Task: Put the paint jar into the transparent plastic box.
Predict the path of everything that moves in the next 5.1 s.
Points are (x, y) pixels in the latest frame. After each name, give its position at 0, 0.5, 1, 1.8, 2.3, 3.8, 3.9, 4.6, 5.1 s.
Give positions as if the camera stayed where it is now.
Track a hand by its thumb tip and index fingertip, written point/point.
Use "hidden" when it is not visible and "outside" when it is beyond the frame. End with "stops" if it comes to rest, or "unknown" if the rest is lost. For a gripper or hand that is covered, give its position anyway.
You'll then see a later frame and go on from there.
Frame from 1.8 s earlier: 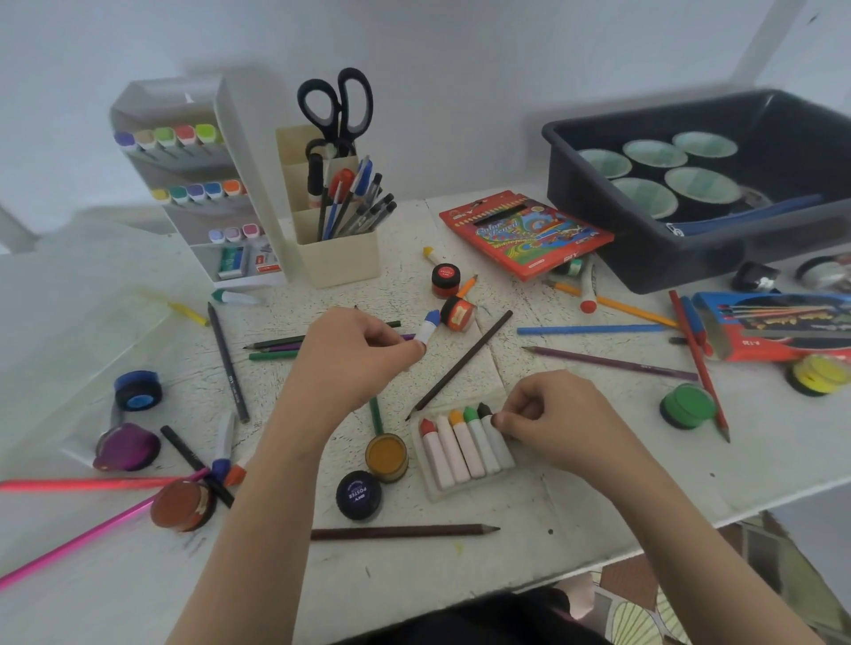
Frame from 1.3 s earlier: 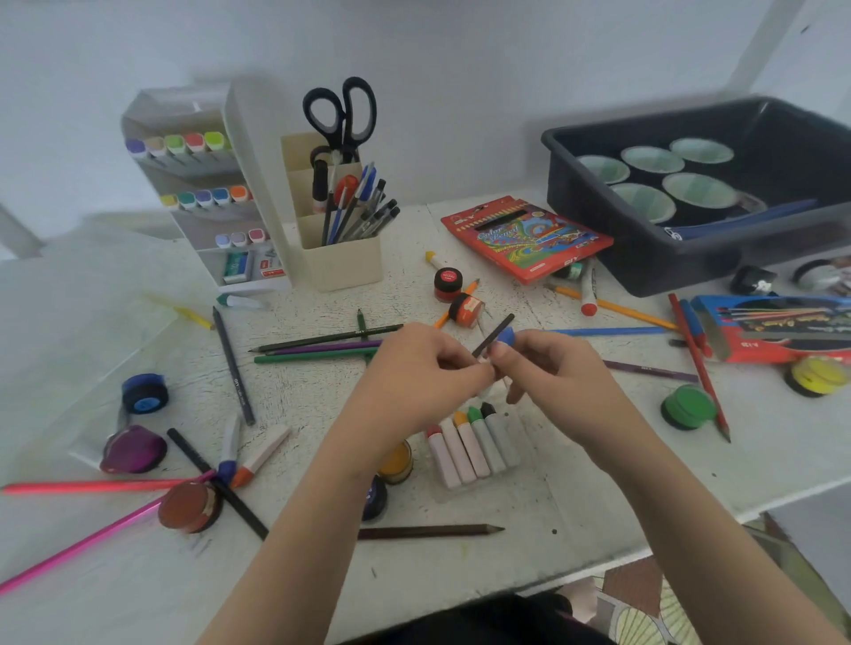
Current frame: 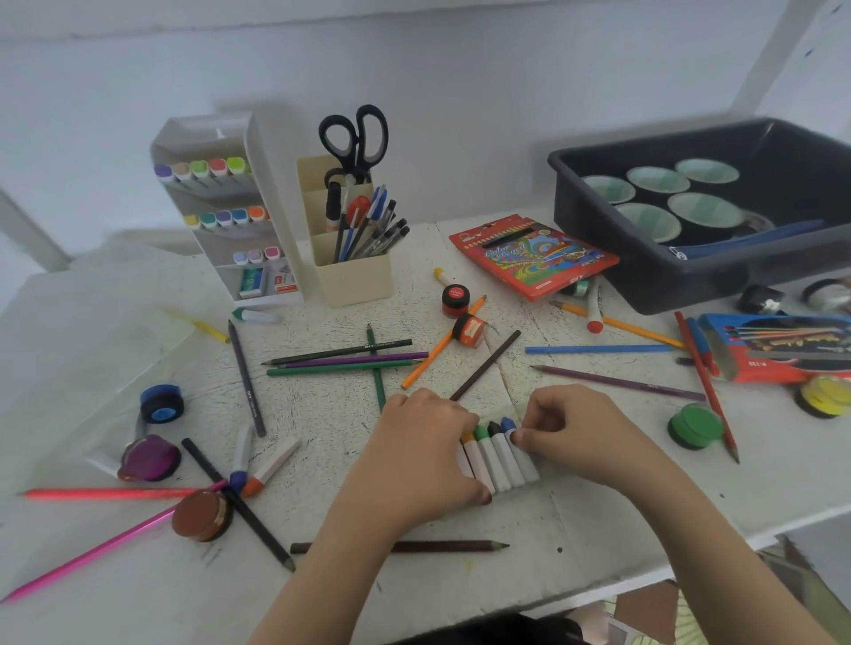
paint tube with yellow cap: (443, 279) (443, 279) (443, 279) (439, 277) (440, 278) (536, 444) stops
paint tube with dark green cap: (254, 315) (254, 315) (254, 315) (254, 315) (261, 307) (499, 425) (499, 426) (493, 425) (492, 426)
left hand: (501, 478)/(473, 443) (365, 373)/(374, 355) (270, 391)/(286, 375) (259, 323)/(257, 321) (270, 303)/(237, 307) (507, 393)/(501, 389) (504, 395)/(498, 391) (497, 394)/(493, 394) (495, 395)/(493, 395)
right hand: (508, 431)/(525, 436) (465, 268)/(473, 273) (444, 267)/(463, 271) (444, 277)/(458, 273) (446, 279)/(457, 273) (535, 429)/(538, 426) (531, 432)/(536, 429) (524, 433)/(535, 441) (523, 444)/(540, 448)

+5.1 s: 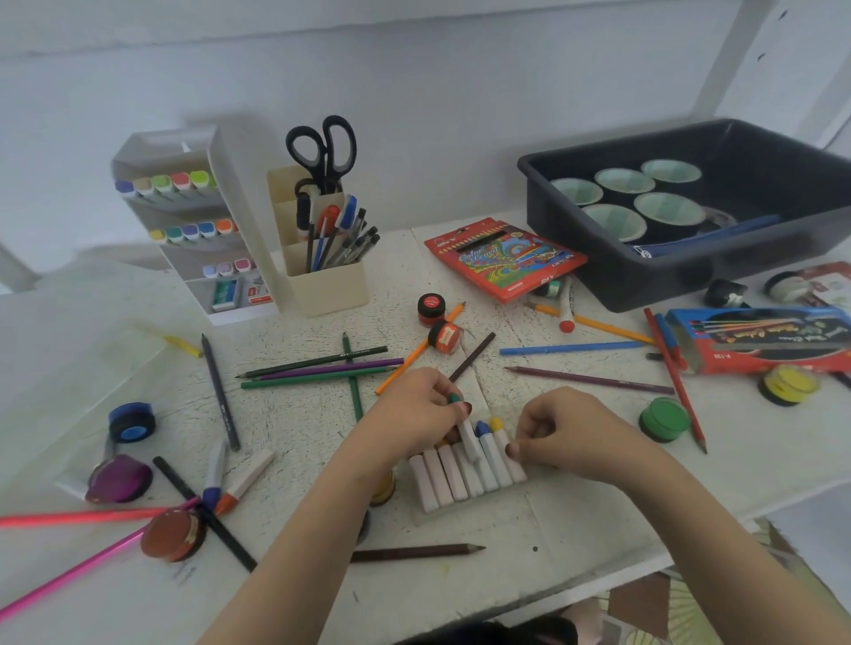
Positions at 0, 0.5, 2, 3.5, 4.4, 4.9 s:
paint tube with dark green cap: (465, 430) (465, 428) (514, 439) stops
paint tube with orange cap: (245, 481) (245, 481) (245, 481) (246, 481) (455, 380) (522, 420)
paint tube with dark blue cap: (215, 475) (215, 475) (215, 475) (216, 465) (374, 380) (472, 415)
left hand: (470, 398)/(467, 398) (468, 396)/(465, 396) (470, 387)/(474, 392) (219, 442)/(202, 444) (386, 380)/(394, 372) (473, 414)/(491, 409)
right hand: (499, 446)/(515, 449) (487, 420)/(525, 434) (501, 422)/(520, 429) (249, 465)/(230, 457) (457, 393)/(459, 381) (528, 435)/(533, 429)

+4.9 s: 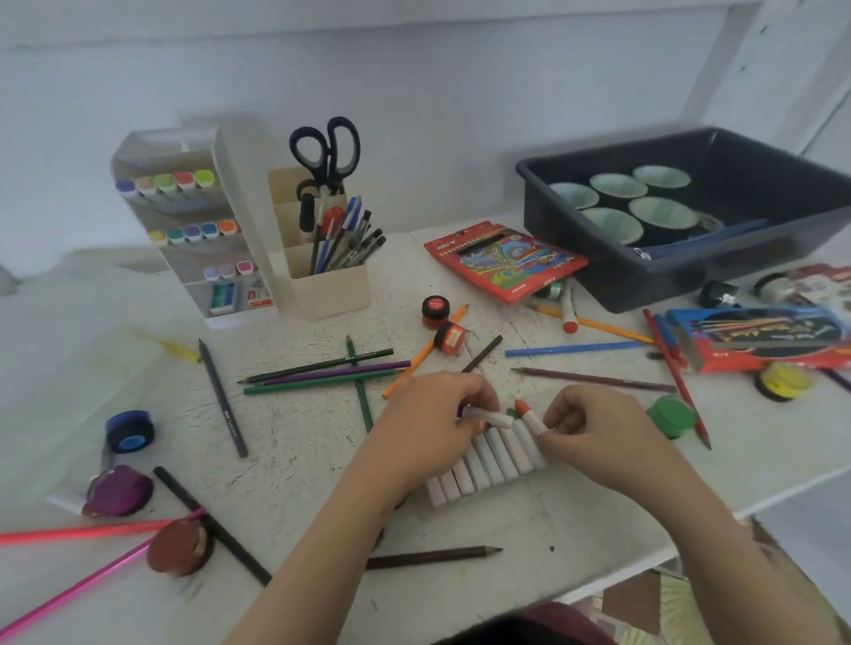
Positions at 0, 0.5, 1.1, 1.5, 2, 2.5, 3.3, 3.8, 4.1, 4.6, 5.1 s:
paint tube with orange cap: (532, 420) (541, 434) stops
paint tube with dark blue cap: (487, 416) (485, 425) (486, 426) (488, 423) (555, 392) (552, 424) (552, 430) (549, 428) hidden hidden hidden
paint tube with brown cap: (68, 501) (68, 501) (68, 501) (68, 501) (68, 501) (68, 501) (68, 501) (68, 501) (68, 501) (68, 501) (44, 509)
paint tube with ochre cap: (108, 457) (108, 457) (108, 457) (108, 457) (108, 457) (108, 457) (108, 457) (108, 457) (108, 457) (108, 457) (124, 451)
left hand: (485, 415)/(504, 409) (485, 426)/(499, 419) (485, 424)/(500, 419) (486, 418)/(502, 415) (522, 380)/(540, 359) (505, 401)/(531, 403) (511, 408)/(520, 386) (509, 430)/(514, 383) (390, 387)/(410, 360) outside/(70, 474) (46, 516)/(76, 486)
right hand: (539, 435)/(545, 429) (530, 415)/(545, 430) (521, 421)/(535, 416) (534, 388)/(527, 398) (559, 398)/(564, 397) (541, 414)/(556, 424) (533, 412)/(552, 419) (540, 413)/(549, 415) (434, 383)/(440, 393) (149, 451)/(127, 444) (104, 436)/(78, 451)

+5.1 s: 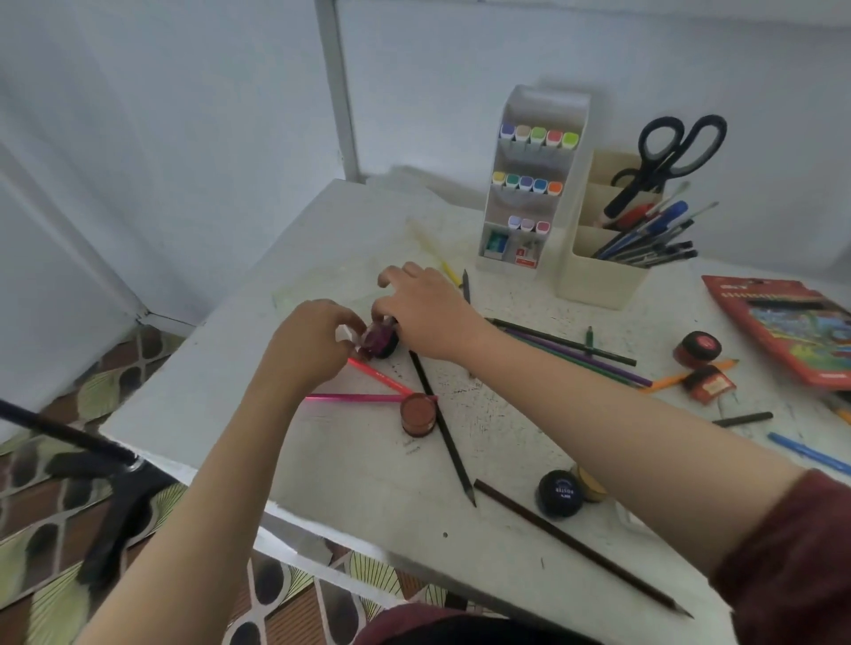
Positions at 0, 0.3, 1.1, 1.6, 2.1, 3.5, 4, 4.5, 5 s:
paint tube with brown cap: (347, 335) (357, 339) (479, 294) (811, 510) (821, 535) (837, 562) stops
paint tube with ochre cap: (396, 325) (401, 326) (561, 346) (844, 523) outside outside (847, 562) outside outside
left hand: (346, 340)/(366, 332) (353, 339)/(369, 331) (482, 291)/(498, 279) (811, 485)/(830, 472) (841, 523)/(847, 509) outside/(848, 522) outside/(845, 527) outside/(839, 523) (815, 573)/(831, 506)
right hand: (397, 308)/(376, 309) (401, 316)/(387, 312) (552, 347)/(560, 351) (832, 512)/(850, 537) outside outside outside (849, 541)/(848, 538) (837, 552)/outside

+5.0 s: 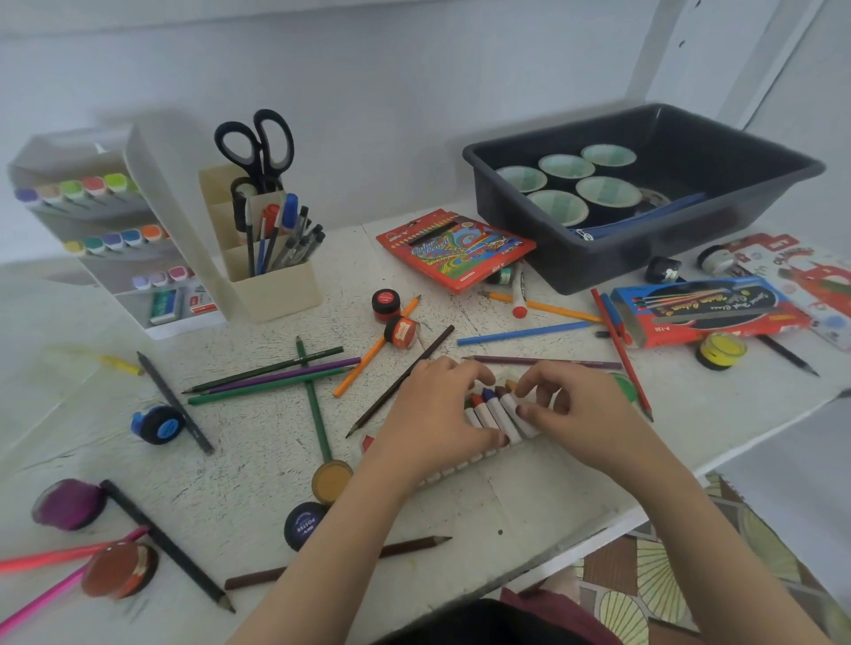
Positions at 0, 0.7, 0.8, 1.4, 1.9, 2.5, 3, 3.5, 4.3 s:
paint tube with blue cap: (449, 445) (449, 445) (449, 445) (449, 445) (449, 445) (449, 445) (449, 445) (449, 445) (498, 331)
paint tube with yellow cap: (475, 420) (475, 420) (475, 420) (475, 420) (475, 420) (475, 420) (475, 420) (475, 420) (515, 328)
paint tube with dark green cap: (487, 419) (487, 419) (487, 419) (487, 419) (487, 419) (487, 419) (487, 419) (487, 419) (531, 327)
paint tube with orange cap: (490, 421) (490, 421) (490, 421) (490, 421) (490, 421) (490, 421) (490, 421) (490, 421) (545, 325)
paint tube with dark blue cap: (503, 416) (503, 416) (503, 416) (503, 416) (503, 416) (503, 416) (503, 416) (522, 383) (555, 325)
clear plastic paint tube tray: (465, 446) (465, 446) (465, 446) (465, 446) (465, 446) (465, 446) (465, 446) (453, 439) (497, 333)
red and blue watercolour box: (707, 310) (707, 310) (707, 310) (707, 310) (721, 302) (705, 174) (475, 249) (355, 351) (297, 428)
left hand: (508, 432)/(499, 374) (442, 374)/(465, 348) (433, 372)/(458, 345) (471, 343)/(492, 328) (544, 331)/(568, 314) (683, 292)/(643, 216) (508, 298)/(416, 210) (395, 416)/(336, 311) (315, 491)/(296, 377)
right hand: (514, 405)/(515, 396) (482, 417)/(474, 360) (476, 439)/(466, 377) (562, 373)/(552, 309) (658, 341)/(626, 276) (665, 181)/(688, 73) (511, 208)/(514, 194) (475, 474)/(426, 388) (536, 371)/(501, 305)

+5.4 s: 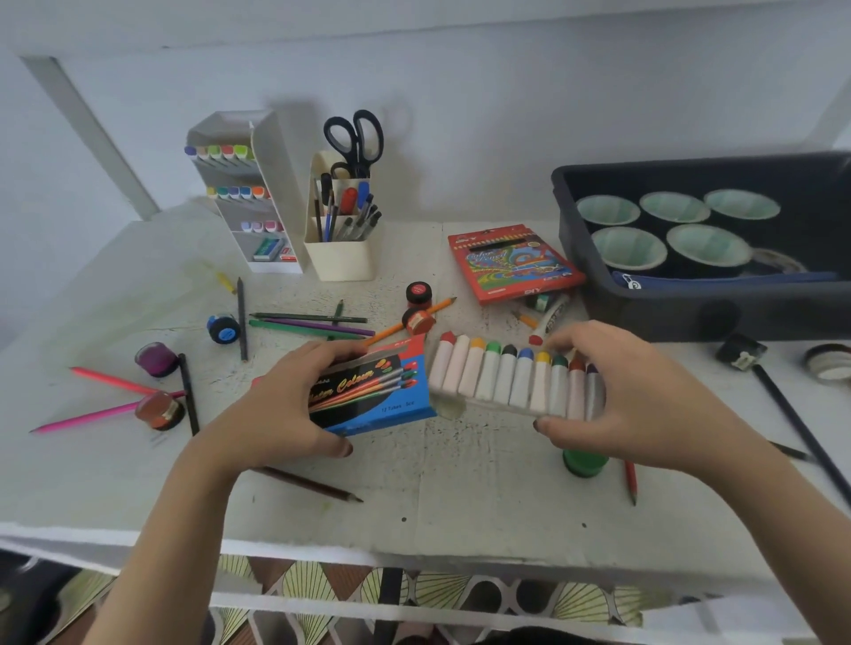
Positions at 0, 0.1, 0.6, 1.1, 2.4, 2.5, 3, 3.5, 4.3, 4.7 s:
paint tube with blue cap: (521, 378) (519, 385) (500, 398) hidden hidden hidden hidden hidden hidden hidden
paint tube with yellow cap: (540, 382) (538, 389) (518, 397) (474, 397) hidden hidden hidden hidden hidden hidden
paint tube with dark green cap: (558, 386) (557, 392) (536, 398) (489, 396) hidden hidden hidden hidden hidden hidden
paint tube with orange cap: (577, 388) (574, 394) (555, 397) (505, 389) hidden hidden hidden hidden hidden hidden
paint tube with dark blue cap: (592, 391) (590, 397) (569, 395) (519, 381) hidden hidden hidden hidden hidden hidden
clear plastic paint tube tray: (519, 380) (517, 388) (503, 402) (498, 401) hidden hidden hidden hidden hidden hidden
red and blue watercolour box: (348, 392) (351, 396) (378, 411) (367, 414) (428, 354) (448, 340) (466, 375) (454, 375) (452, 371) (445, 381)
left hand: (357, 453)/(373, 348) (359, 455)/(377, 349) (392, 463)/(409, 356) (392, 458)/(387, 355) (461, 412)/(428, 310) (479, 396)/(430, 297) (471, 306)/(442, 267) (420, 280)/(433, 250) (421, 255)/(427, 260) (410, 271)/(418, 277)
right hand: (532, 430)/(528, 349) (533, 438)/(524, 355) (516, 443)/(498, 364) (489, 386)/(503, 288) (507, 340)/(523, 286) (497, 333)/(539, 283) (509, 306)/(525, 259) (491, 289)/(486, 255) (495, 254)/(489, 255) (487, 274)/(478, 272)

